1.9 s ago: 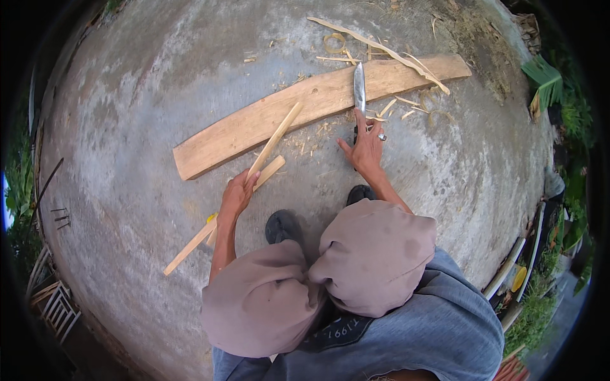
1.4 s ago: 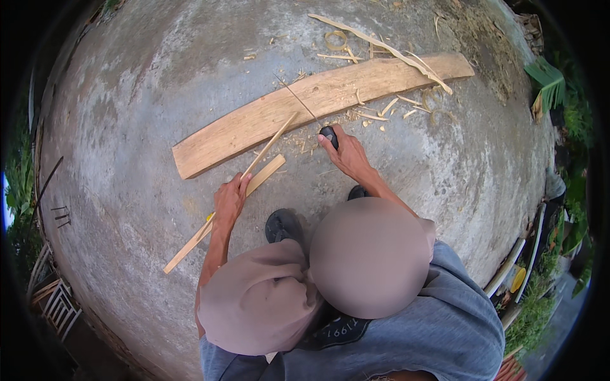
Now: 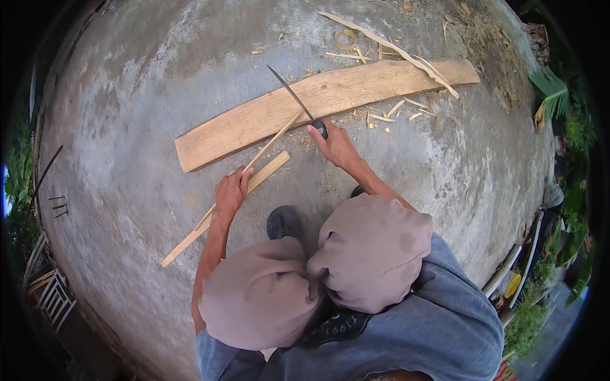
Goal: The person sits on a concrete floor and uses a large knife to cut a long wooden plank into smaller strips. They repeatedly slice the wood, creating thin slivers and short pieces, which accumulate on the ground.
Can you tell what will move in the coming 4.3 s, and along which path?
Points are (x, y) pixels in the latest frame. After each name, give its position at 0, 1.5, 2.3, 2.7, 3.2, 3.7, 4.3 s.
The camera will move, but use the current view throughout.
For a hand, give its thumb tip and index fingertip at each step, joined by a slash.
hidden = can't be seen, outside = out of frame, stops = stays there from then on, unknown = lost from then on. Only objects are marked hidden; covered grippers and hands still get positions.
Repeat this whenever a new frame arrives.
large black-handled knife: (299, 103) (299, 84) (306, 115) (304, 114) (301, 103) (321, 107) (319, 116)
shorter flat wooden strip: (245, 170) (242, 174) (249, 176) (247, 174) (243, 173) (233, 185) (213, 204)
left hand: (251, 173)/(245, 179) (248, 174)/(243, 180) (253, 175)/(250, 194) (254, 174)/(249, 179) (249, 171)/(245, 172) (238, 184)/(239, 190) (213, 205)/(222, 206)
right hand: (310, 132)/(320, 132) (307, 124)/(317, 125) (310, 130)/(316, 144) (309, 129)/(321, 139) (308, 127)/(316, 133) (331, 132)/(345, 133) (277, 194)/(280, 184)

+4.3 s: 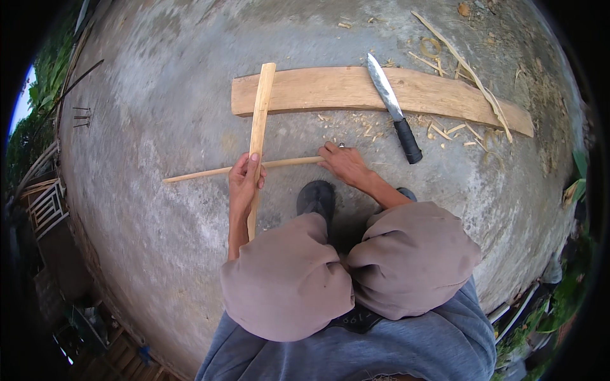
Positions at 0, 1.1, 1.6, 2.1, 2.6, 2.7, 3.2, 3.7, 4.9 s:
shorter flat wooden strip: (255, 152) (288, 136) (284, 138) (284, 137) (284, 134) (283, 134) (284, 134) (300, 131) (325, 143)
longer flat wooden strip: (250, 167) (313, 93) (320, 98) (322, 97) (322, 99) (326, 103) (357, 139) (371, 136) (391, 160)
left hand: (256, 153)/(264, 158) (301, 128)/(299, 135) (295, 121)/(295, 128) (315, 102)/(303, 131) (315, 101)/(305, 127) (314, 100)/(306, 124) (315, 97)/(305, 125) (340, 104)/(319, 131) (376, 123)/(348, 145)
right hand: (321, 166)/(326, 157) (373, 170)/(383, 177) (379, 170)/(387, 179) (380, 171)/(384, 181) (381, 172)/(382, 180) (386, 175)/(388, 184) (418, 218)/(423, 224) (356, 118)/(361, 108) (381, 137)/(375, 128)

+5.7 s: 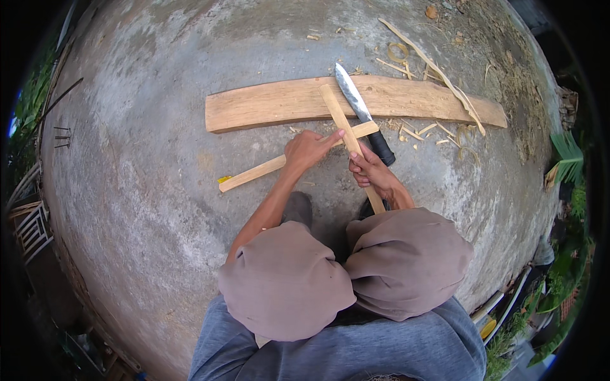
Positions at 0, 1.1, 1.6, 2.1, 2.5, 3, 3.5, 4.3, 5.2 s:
large black-handled knife: (363, 113) (363, 113) (363, 113) (363, 113) (366, 113) (381, 123) (348, 101) (355, 102) (396, 74)
shorter flat wooden strip: (298, 156) (263, 162) (268, 167) (268, 186) stops
longer flat wooden strip: (365, 174) (405, 166) (373, 148) (388, 137) (348, 114) (304, 105) (318, 111) (326, 121) (319, 123)
left hand: (344, 133)/(319, 158) (307, 143)/(284, 157) (278, 160)/(269, 155) (292, 156)/(282, 141) (276, 170)/(270, 162) (238, 176)/(233, 172) (264, 153)/(258, 159) (296, 142)/(286, 145) (286, 145)/(277, 147)
right hand: (351, 152)/(345, 141) (370, 128)/(369, 136) (299, 149)/(307, 141) (303, 160)/(310, 147) (354, 136)/(363, 125) (374, 154)/(378, 152) (354, 135)/(365, 134) (361, 134)/(372, 133) (379, 118)/(380, 117)

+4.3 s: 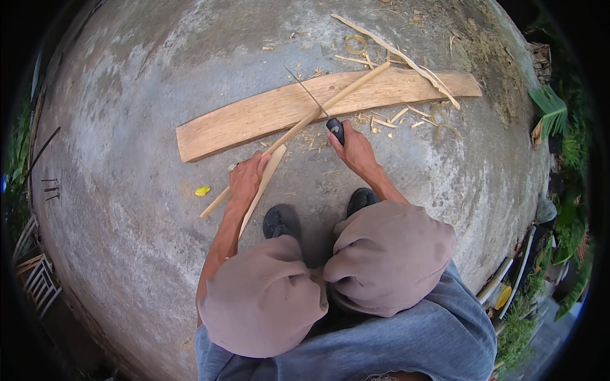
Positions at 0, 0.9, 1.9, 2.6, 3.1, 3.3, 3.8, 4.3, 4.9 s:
large black-handled knife: (318, 105) (350, 69) (322, 104) (341, 73) (320, 92) (335, 91) (361, 67) (318, 93) (343, 75)
right hand: (330, 136)/(342, 132) (340, 118)/(343, 116) (329, 127)/(337, 139) (334, 113)/(338, 115) (325, 125)/(331, 133) (328, 128)/(337, 125) (345, 119)/(345, 117) (326, 129)/(334, 133) (333, 122)/(336, 124)

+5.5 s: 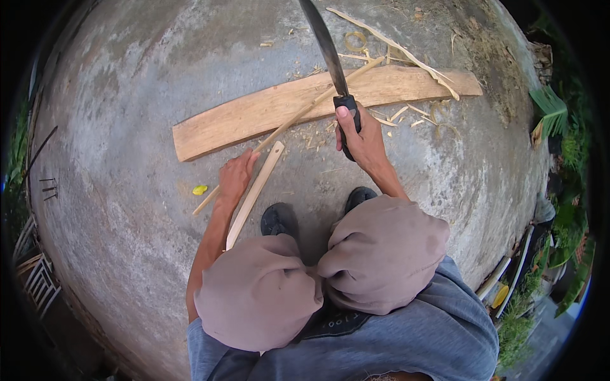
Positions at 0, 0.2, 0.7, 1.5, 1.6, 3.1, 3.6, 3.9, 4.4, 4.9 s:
large black-handled knife: (336, 73) (319, 100) (341, 78) (322, 109) (323, 103) (325, 103) (326, 106) (343, 69) (321, 97) (320, 100)
left hand: (255, 156)/(249, 156) (257, 153)/(250, 153) (250, 158)/(244, 156) (256, 154)/(249, 154) (256, 154)/(249, 154) (258, 155)/(251, 155) (258, 153)/(251, 151) (257, 153)/(251, 152) (266, 154)/(263, 163) (261, 155)/(255, 156)
right hand: (338, 107)/(336, 122) (327, 125)/(337, 137) (324, 119)/(332, 121) (326, 123)/(332, 143) (327, 121)/(333, 139) (326, 118)/(336, 134) (328, 119)/(335, 137) (337, 108)/(336, 115) (324, 122)/(335, 131) (326, 126)/(335, 137)

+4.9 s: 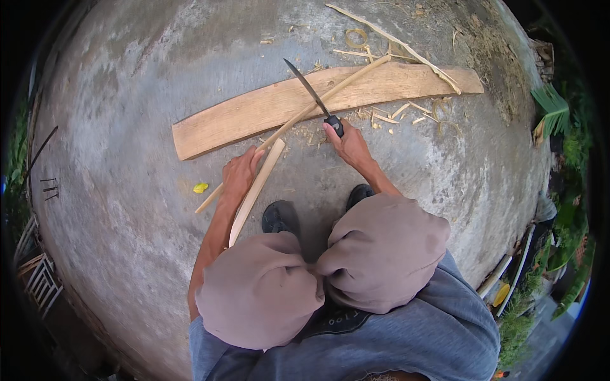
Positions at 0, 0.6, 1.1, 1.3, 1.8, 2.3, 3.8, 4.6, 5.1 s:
large black-handled knife: (317, 99) (321, 100) (318, 100) (319, 105) (323, 109) (326, 100) (321, 103) (325, 71) (323, 107)
right hand: (323, 125)/(333, 136) (325, 123)/(335, 135) (327, 122)/(335, 135) (326, 120)/(337, 139) (330, 120)/(329, 144) (329, 126)/(339, 133) (324, 114)/(327, 137) (326, 107)/(332, 115) (327, 121)/(335, 139)

